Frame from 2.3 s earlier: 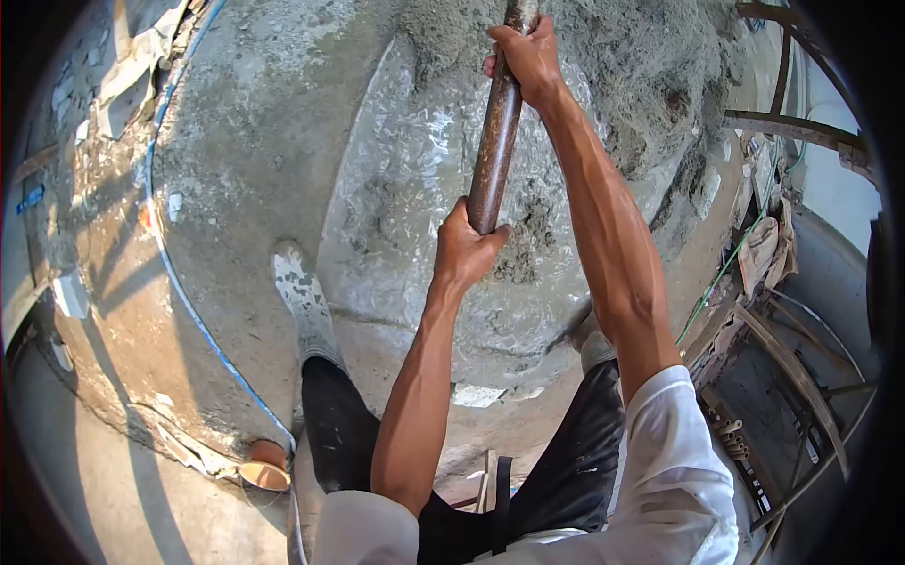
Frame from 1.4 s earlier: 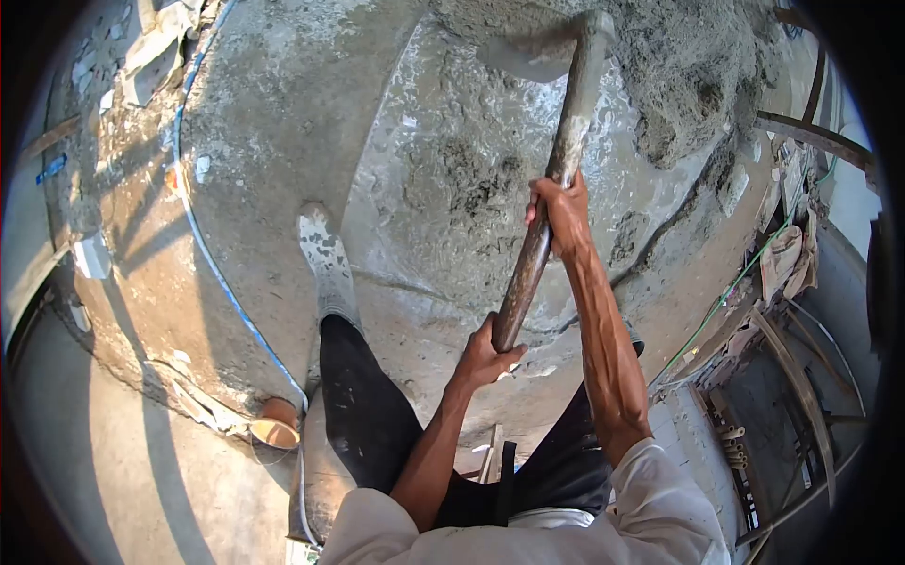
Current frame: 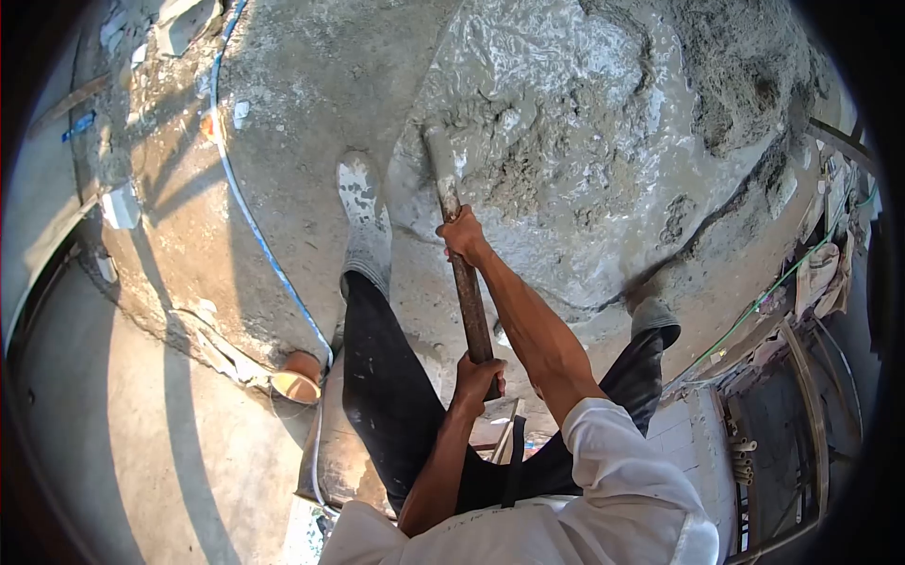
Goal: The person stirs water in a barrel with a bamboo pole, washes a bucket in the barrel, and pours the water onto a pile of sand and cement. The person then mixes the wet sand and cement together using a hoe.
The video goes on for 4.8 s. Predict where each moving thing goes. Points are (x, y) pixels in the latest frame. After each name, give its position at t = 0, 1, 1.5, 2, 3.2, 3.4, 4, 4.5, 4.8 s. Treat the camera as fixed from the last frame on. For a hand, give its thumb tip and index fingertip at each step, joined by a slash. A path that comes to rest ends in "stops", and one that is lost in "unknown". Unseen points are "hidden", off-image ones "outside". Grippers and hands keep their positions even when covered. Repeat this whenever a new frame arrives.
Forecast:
hoe with a wooden handle: (450, 198) (558, 204) (634, 156) (566, 242) (661, 196) (695, 168) (640, 225) (584, 234) (567, 247)
left hand: (505, 360)/(494, 356) (530, 381)/(522, 369) (565, 330)/(562, 312) (527, 412)/(518, 395) (587, 354)/(581, 336) (633, 329)/(625, 319) (563, 383)/(556, 377) (541, 383)/(535, 376) (523, 420)/(518, 411)
right hand: (444, 224)/(457, 213) (534, 225)/(548, 218) (606, 172)/(617, 172) (549, 275)/(562, 265) (647, 219)/(658, 214) (663, 188)/(673, 188) (617, 249)/(633, 244) (557, 250)/(568, 249) (545, 276)/(559, 266)

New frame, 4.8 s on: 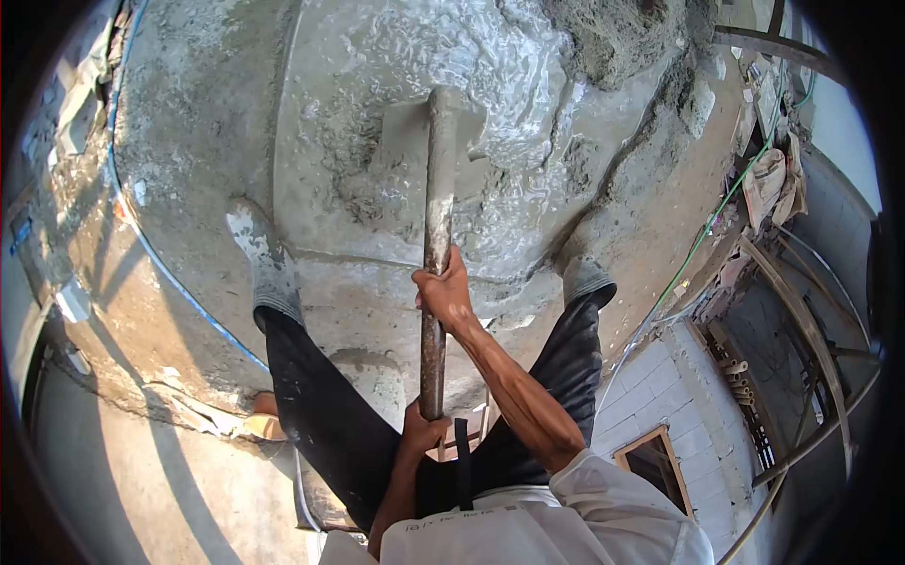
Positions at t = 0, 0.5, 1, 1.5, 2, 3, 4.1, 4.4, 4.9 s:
hoe with a wooden handle: (438, 233) (472, 121) (463, 234) (414, 83) (455, 208) (434, 165) (490, 215) (516, 136) (426, 155)
left hand: (449, 415)/(441, 406) (478, 300)/(467, 294) (490, 399)/(482, 391) (439, 269)/(429, 262) (483, 378)/(475, 374) (473, 340)/(461, 334) (485, 374)/(477, 366) (478, 315)/(467, 303) (463, 326)/(451, 320)
right hand: (415, 270)/(431, 256) (453, 149)/(467, 144) (449, 268)/(465, 256) (395, 117)/(411, 110) (438, 246)/(448, 233) (418, 200)/(429, 193) (469, 243)/(481, 238) (482, 167)/(493, 169) (412, 187)/(421, 185)

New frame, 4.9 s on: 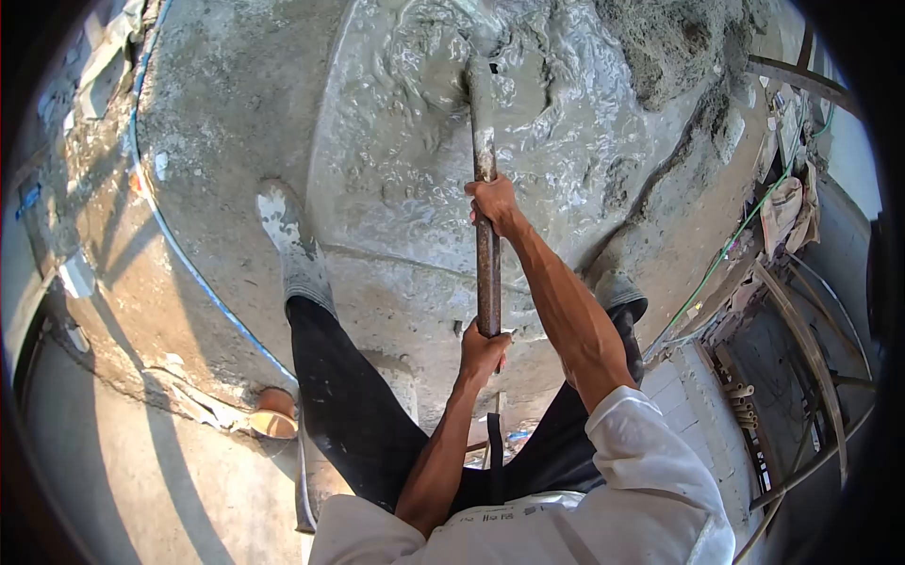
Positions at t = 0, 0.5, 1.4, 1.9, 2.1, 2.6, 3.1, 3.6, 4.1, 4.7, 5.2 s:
hoe with a wooden handle: (485, 155) (547, 177) (489, 223) (472, 59) (478, 81) (504, 229) (421, 93) (467, 211) (422, 46) (422, 159) (469, 94)
left hand: (508, 334)/(497, 327) (506, 359)/(497, 348) (494, 394)/(483, 387) (468, 256)/(458, 247) (491, 280)/(479, 273) (498, 387)/(485, 383) (450, 283)/(436, 275) (486, 378)/(475, 372) (422, 245)/(411, 236) (466, 342)/(451, 337) (442, 299)/(429, 290)
right hand: (467, 187)/(475, 186) (517, 212)/(525, 211) (466, 260)/(476, 253) (450, 91)/(464, 90) (458, 115)/(467, 116) (484, 266)/(499, 257) (402, 125)/(419, 118) (449, 245)/(460, 238) (400, 79)/(421, 72) (408, 194)/(416, 195) (434, 134)/(447, 133)

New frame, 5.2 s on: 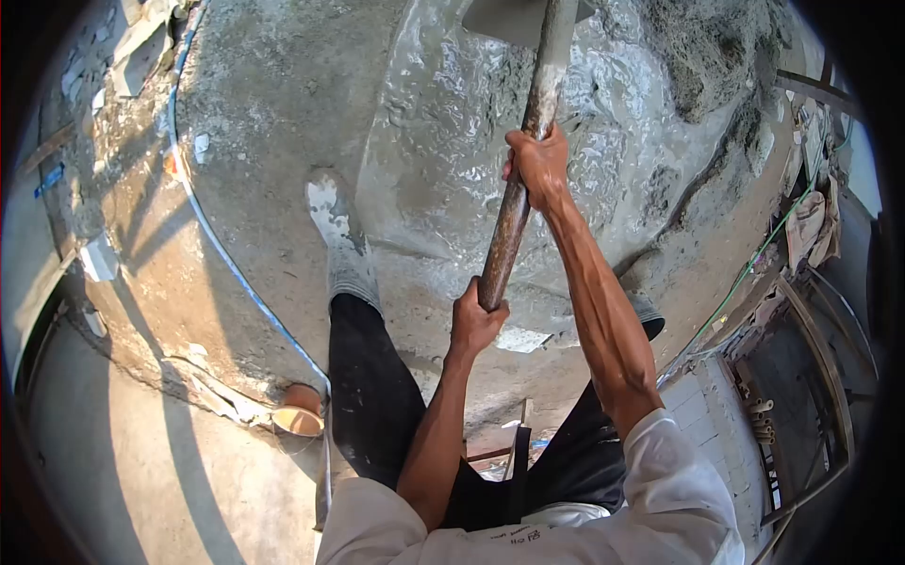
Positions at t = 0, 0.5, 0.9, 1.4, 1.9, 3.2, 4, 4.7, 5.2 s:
hoe with a wooden handle: (543, 96) (447, 122) (483, 186) (642, 264) (662, 214) (588, 282) (684, 205) (681, 238) (657, 243)
left hand: (503, 298)/(491, 288) (492, 310)/(476, 308) (525, 353)/(509, 355) (574, 388)/(563, 381) (599, 340)/(593, 329) (525, 425)/(520, 408) (652, 332)/(646, 325) (609, 369)/(599, 357) (626, 366)/(619, 360)
right hand: (509, 131)/(521, 132) (434, 155)/(442, 154) (470, 222)/(474, 221) (648, 284)/(651, 275) (638, 220)/(643, 224) (576, 299)/(588, 294) (658, 213)/(660, 216) (672, 252)/(679, 249) (631, 251)/(633, 254)

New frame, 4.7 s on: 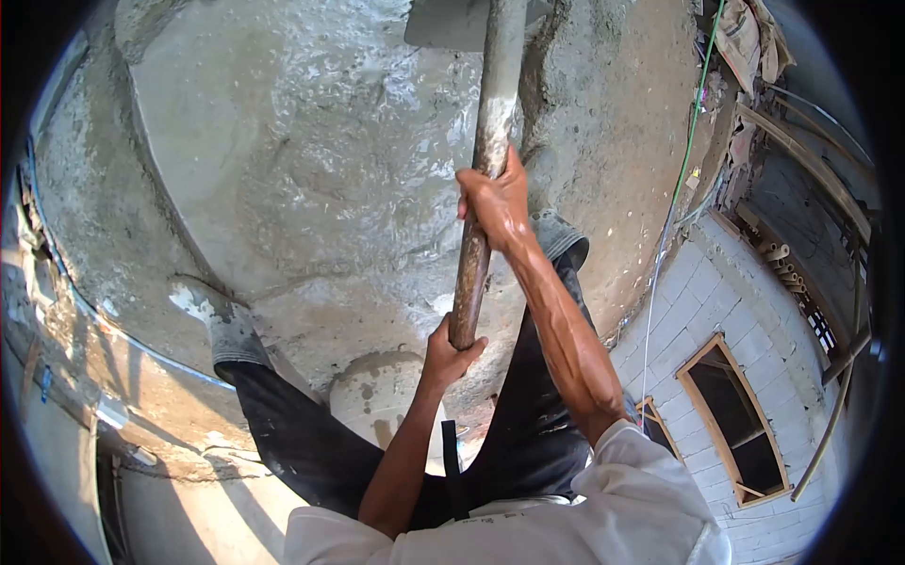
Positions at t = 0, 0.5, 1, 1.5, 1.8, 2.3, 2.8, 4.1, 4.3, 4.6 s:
hoe with a wooden handle: (493, 134) (490, 150) (414, 202) (501, 163) (471, 227) (424, 284) outside outside (437, 50) hidden
left hand: (485, 336)/(469, 326) (508, 324)/(497, 319) (409, 399)/(400, 391) (475, 354)/(466, 335) (460, 386)/(453, 377) (419, 461)/(405, 444) (460, 115)/(447, 102) (454, 115)/(438, 113) (476, 249)/(462, 240) (420, 1)/(391, 0)
right hand: (462, 170)/(478, 157) (470, 176)/(475, 177) (394, 231)/(414, 224) (470, 191)/(482, 184) (453, 252)/(457, 251) (399, 316)/(413, 303) outside outside (411, 101)/(431, 77) unknown

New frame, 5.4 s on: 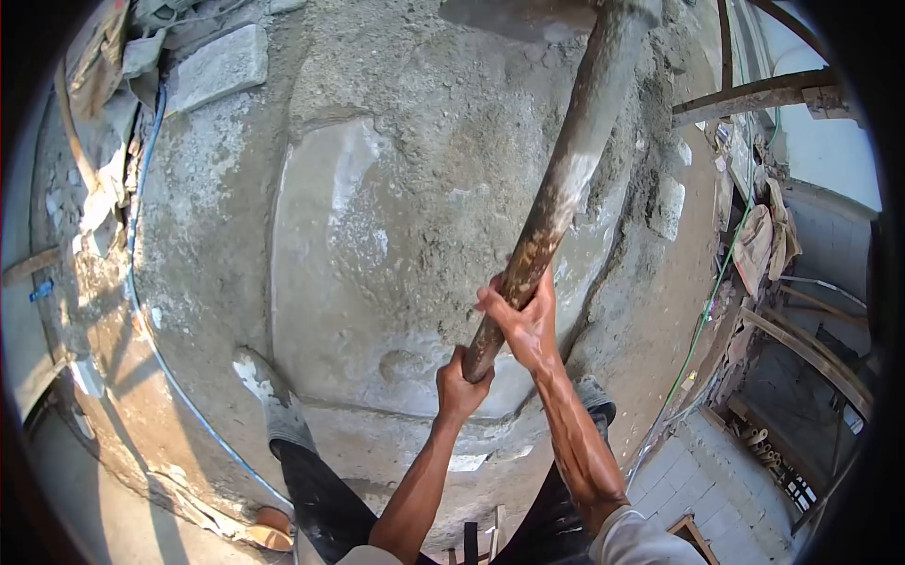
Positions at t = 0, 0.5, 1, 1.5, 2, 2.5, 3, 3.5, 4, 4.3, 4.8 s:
hoe with a wooden handle: (563, 191) (414, 131) (457, 64) (327, 154) (452, 337) (446, 265) (547, 288) (525, 375) (565, 290) (527, 404) (679, 190)
left hand: (492, 360)/(474, 356) (437, 291)/(429, 288) (435, 289)/(415, 284) (370, 324)/(360, 318) (443, 467)/(428, 464) (494, 432)/(475, 432) (531, 470)/(512, 471) (534, 519)/(526, 511) (549, 452)/(539, 445) (503, 529)/(490, 521) (606, 307)/(598, 295)
right hand: (485, 286)/(512, 258) (396, 205)/(414, 196) (376, 195)/(412, 185) (308, 207)/(332, 188) (403, 382)/(416, 376) (433, 282)/(445, 271) (523, 341)/(534, 318) (515, 404)/(528, 389) (544, 315)/(554, 308) (517, 429)/(526, 419) (657, 187)/(665, 187)

